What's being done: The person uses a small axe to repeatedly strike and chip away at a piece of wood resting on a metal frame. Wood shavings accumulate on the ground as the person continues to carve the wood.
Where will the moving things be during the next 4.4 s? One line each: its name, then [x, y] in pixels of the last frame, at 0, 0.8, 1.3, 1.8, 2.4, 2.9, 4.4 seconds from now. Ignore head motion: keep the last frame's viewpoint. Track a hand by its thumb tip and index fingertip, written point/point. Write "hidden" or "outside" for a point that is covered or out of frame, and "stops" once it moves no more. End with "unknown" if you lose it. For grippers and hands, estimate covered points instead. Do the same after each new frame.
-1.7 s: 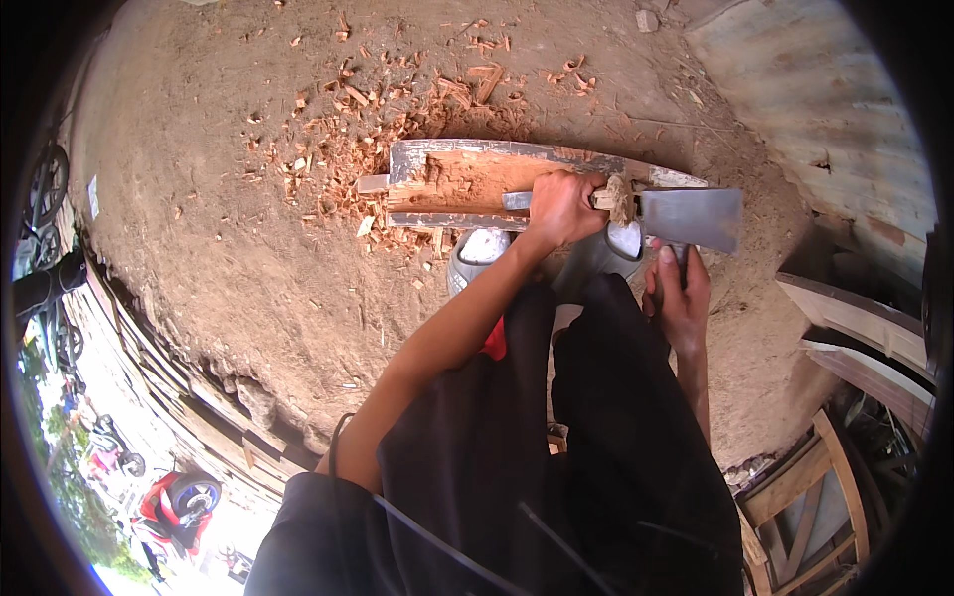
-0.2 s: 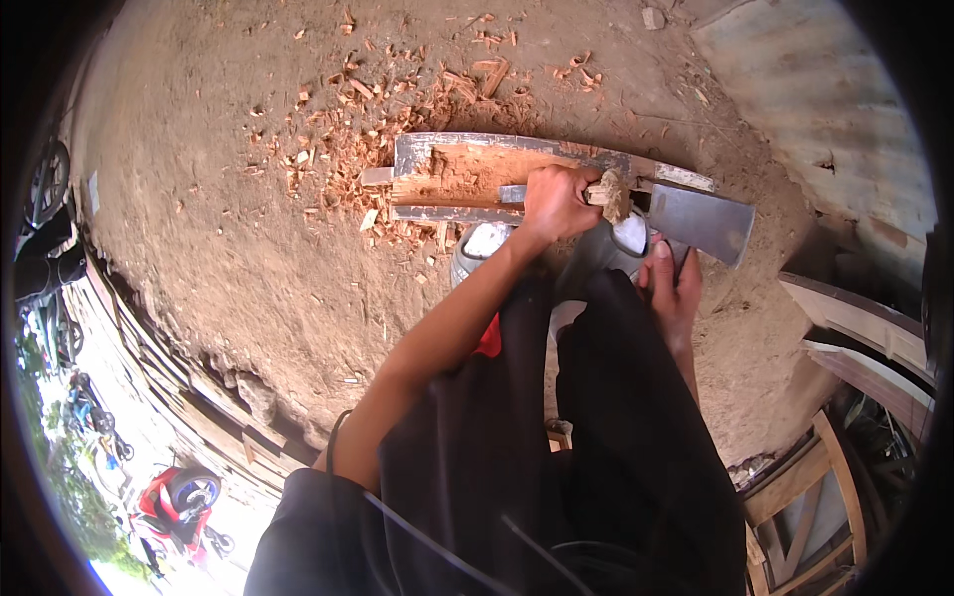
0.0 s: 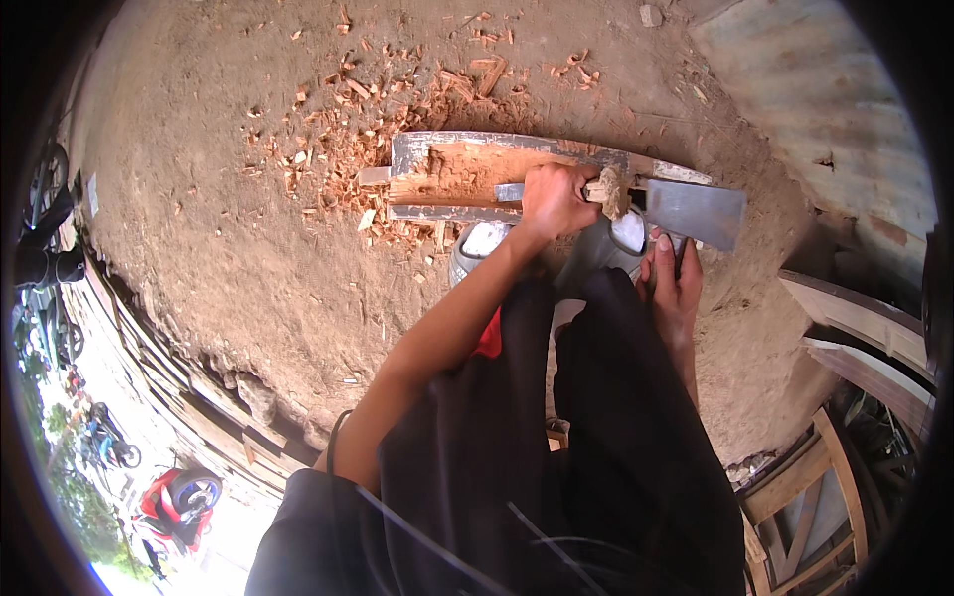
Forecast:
small axe with steel head and dark handle: [687, 223] [672, 215] [685, 226] [701, 234] [683, 220] [683, 208] [635, 204]
chisel with frayed wooden handle: [568, 192] [566, 196] [559, 191] [572, 196] [552, 176] [558, 186] [535, 188]
left hand: [592, 199]/[593, 184] [591, 201]/[590, 187] [586, 198]/[585, 182] [596, 206]/[597, 191] [580, 173]/[577, 164] [586, 193]/[584, 183] [568, 192]/[569, 177]
right hand: [653, 240]/[644, 243] [657, 237]/[647, 243] [669, 239]/[651, 238] [667, 246]/[656, 245] [660, 238]/[647, 235] [651, 219]/[637, 219] [630, 227]/[625, 236]

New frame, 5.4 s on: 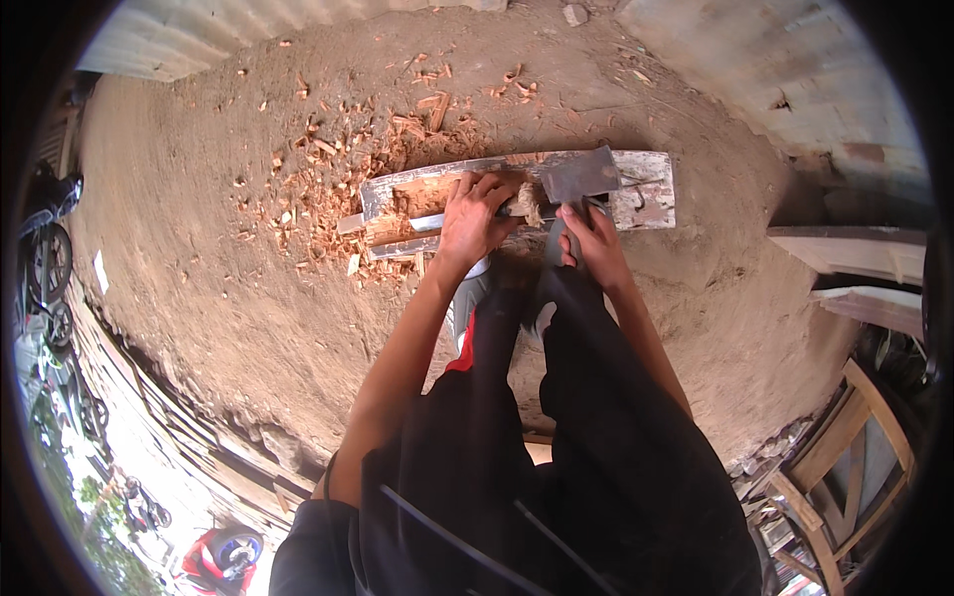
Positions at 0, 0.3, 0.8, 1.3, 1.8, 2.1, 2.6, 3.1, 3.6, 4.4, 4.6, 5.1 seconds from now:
small axe with steel head and dark handle: [575, 188] [571, 182] [575, 178] [581, 170] [563, 169] [569, 169] [565, 173] [572, 169] [577, 173] stops
chisel with frayed wooden handle: [475, 213] [475, 225] [484, 236] [484, 236] [484, 236] [484, 236] [484, 236] [484, 236] [484, 236] [469, 226] [471, 230] [489, 220]
left hand: [517, 224]/[516, 192] [510, 242]/[517, 212] [403, 227]/[413, 255] [416, 335]/[399, 346] [353, 264]/[332, 200] [392, 565]/[494, 454] [411, 503]/[426, 465] [416, 475]/[420, 454] [293, 311]/[285, 276] [502, 248]/[518, 217] [502, 248]/[516, 220] [523, 236]/[529, 206]
right hand: [566, 206]/[560, 218] [569, 190]/[559, 207] [569, 186]/[558, 202] [564, 177]/[553, 194] [560, 176]/[546, 194] [562, 178]/[549, 194] [561, 178]/[550, 195] [565, 178]/[553, 196] [574, 182]/[561, 199] [574, 188]/[558, 204] [575, 185]/[558, 202] [577, 193]/[563, 206]

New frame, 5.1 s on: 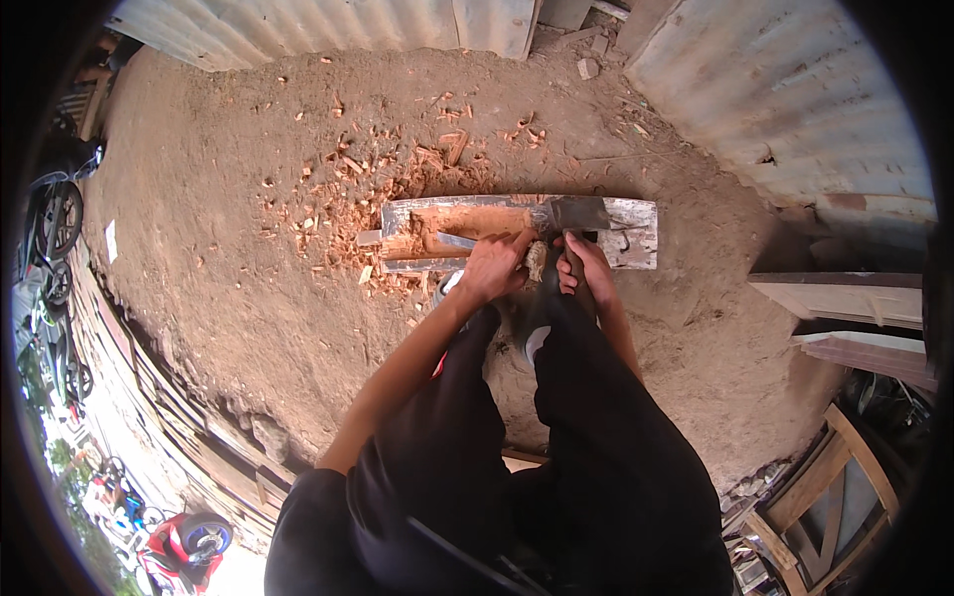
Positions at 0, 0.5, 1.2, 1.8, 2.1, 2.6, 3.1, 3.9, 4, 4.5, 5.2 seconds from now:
small axe with steel head and dark handle: [574, 222] [572, 220] [613, 236] [625, 254] [620, 252] [582, 252] [605, 255] [593, 237] [601, 244] [614, 230] [569, 234]
chisel with frayed wooden handle: [492, 250] [498, 258] [493, 239] [492, 241] [495, 239] [491, 235] stops
left hand: [520, 267]/[528, 241] [516, 293]/[528, 272] [522, 254]/[523, 242] [514, 255]/[516, 242] [521, 245]/[519, 234] [520, 243]/[517, 230] [526, 241]/[514, 228] [523, 235]/[520, 224] stops
right hand: [571, 234]/[558, 244] [569, 229]/[555, 240] [597, 264]/[592, 258] [598, 278]/[597, 269] [595, 269]/[592, 267] [569, 272]/[575, 270] [574, 261]/[578, 268] [570, 250]/[572, 257] [571, 250]/[571, 256] [575, 241]/[574, 248] [566, 250]/[570, 259]

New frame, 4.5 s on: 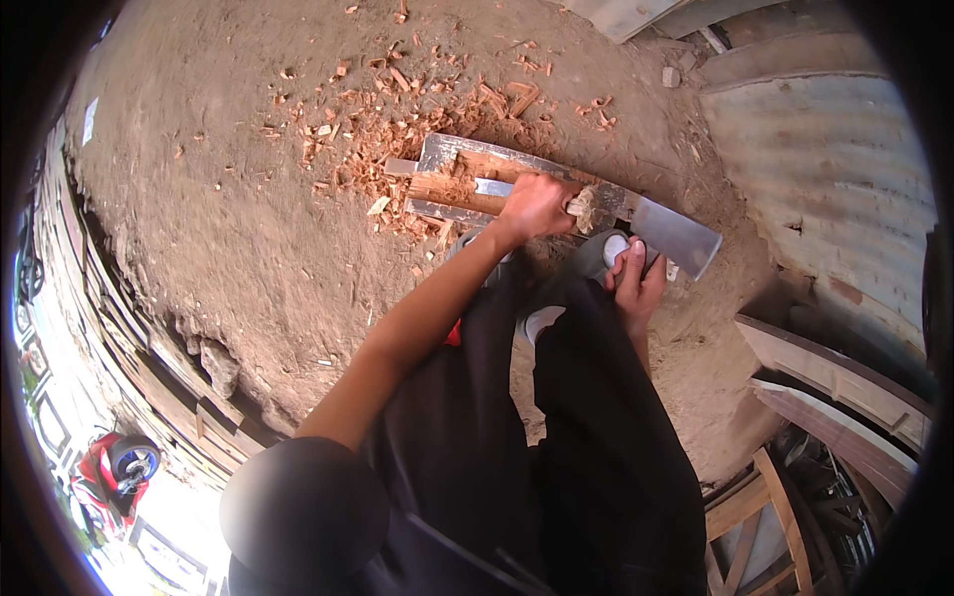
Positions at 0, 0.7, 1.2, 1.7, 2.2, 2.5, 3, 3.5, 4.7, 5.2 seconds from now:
small axe with steel head and dark handle: [663, 244] [615, 231] [634, 234] [648, 208] [622, 206] [600, 200] [661, 235] [651, 244] [650, 256] [646, 256]
chisel with frayed wooden handle: [540, 198] [529, 198] [529, 190] [529, 184] [524, 190] [500, 188] [548, 210] [556, 213] [421, 186] [402, 188]
left hand: [565, 214]/[564, 201] [555, 216]/[558, 199] [560, 204]/[560, 187] [556, 195]/[558, 181] [553, 194]/[555, 182] [540, 195]/[537, 180] [572, 231]/[578, 215] [583, 232]/[579, 215] [437, 165]/[428, 184] [397, 160]/[401, 186]
right hand: [625, 241]/[617, 246] [608, 246]/[606, 254] [611, 239]/[608, 243] [626, 219]/[616, 233] [610, 217]/[603, 230] [585, 218]/[581, 233] [651, 246]/[634, 256] [640, 257]/[626, 264] [638, 269]/[623, 277] [631, 270]/[617, 277]

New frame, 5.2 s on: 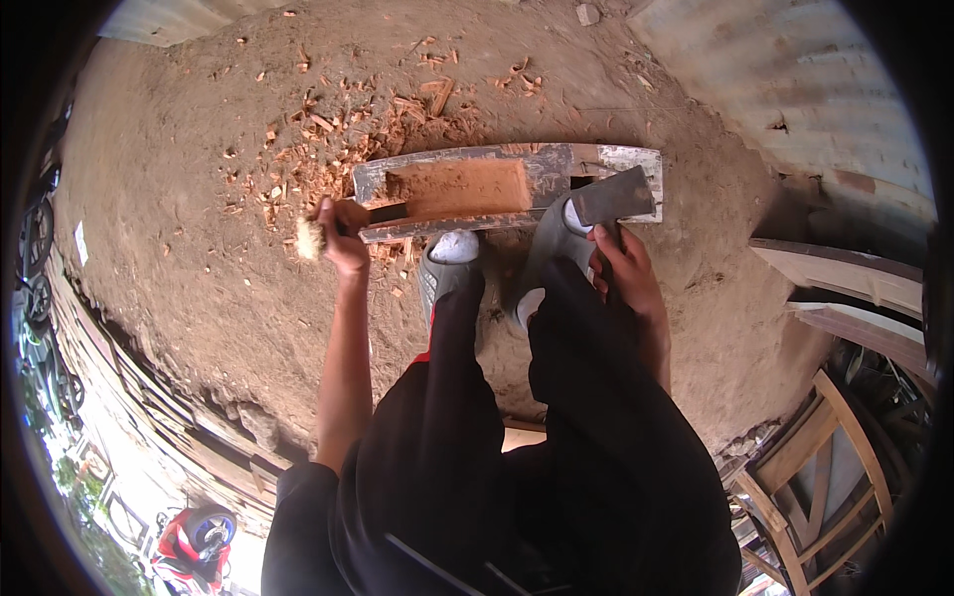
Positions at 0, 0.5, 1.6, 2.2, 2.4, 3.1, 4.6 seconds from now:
small axe with steel head and dark handle: [613, 209] [608, 212] [579, 195] [676, 161] [666, 178] [692, 247] [642, 241]
chisel with frayed wooden handle: [349, 223] [441, 179] [379, 215] [313, 224] [328, 229] [359, 187] [599, 242]
weathered wooden plank with carved recess: [505, 188] [505, 188] [505, 188] [510, 180] [509, 170] [553, 194] [563, 213]
left hand: [334, 201]/[349, 222] [427, 148]/[442, 174] [389, 201]/[385, 204] [340, 201]/[330, 199] [338, 195]/[337, 187] [398, 171]/[385, 161] outside
right hand: [599, 228]/[591, 240] [596, 232]/[590, 244] [557, 224]/[560, 220] [650, 162]/[658, 162] [641, 174]/[642, 174] [668, 244]/[670, 242] [638, 243]/[612, 235]

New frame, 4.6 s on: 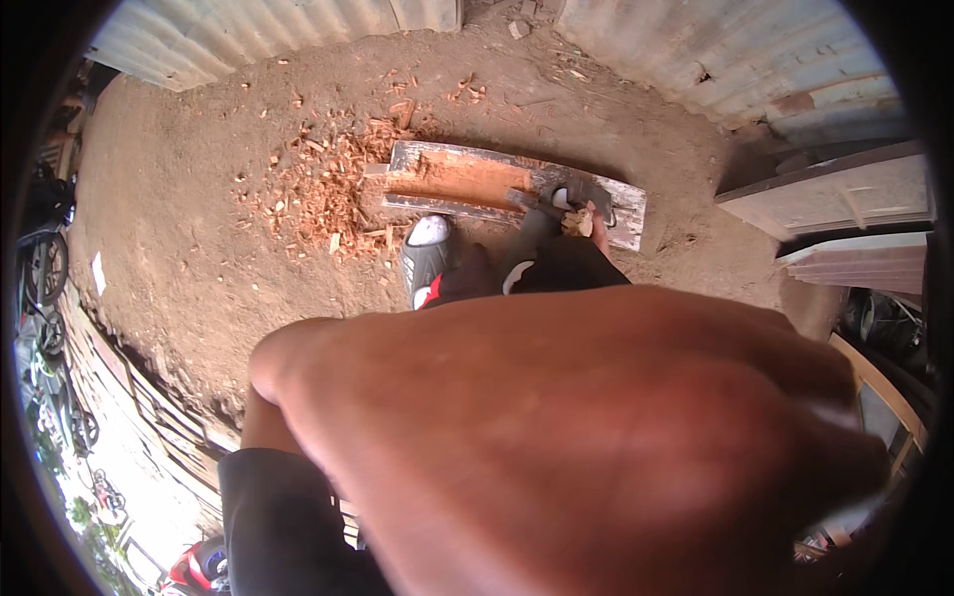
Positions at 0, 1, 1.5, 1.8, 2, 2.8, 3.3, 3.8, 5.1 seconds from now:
small axe with steel head and dark handle: [593, 204] [583, 199] [584, 202] [582, 200] [583, 199] [579, 199] [574, 193] [584, 187] [643, 226]
left hand: [613, 547]/[718, 512] [153, 497]/[146, 495] unknown
right hand: [589, 205]/[566, 205] [590, 205]/[569, 209] [594, 212]/[570, 216] [581, 208]/[566, 212] [581, 207]/[565, 216] [587, 206]/[567, 215] [580, 202]/[562, 211] [582, 191]/[563, 204] [610, 223]/[617, 217]

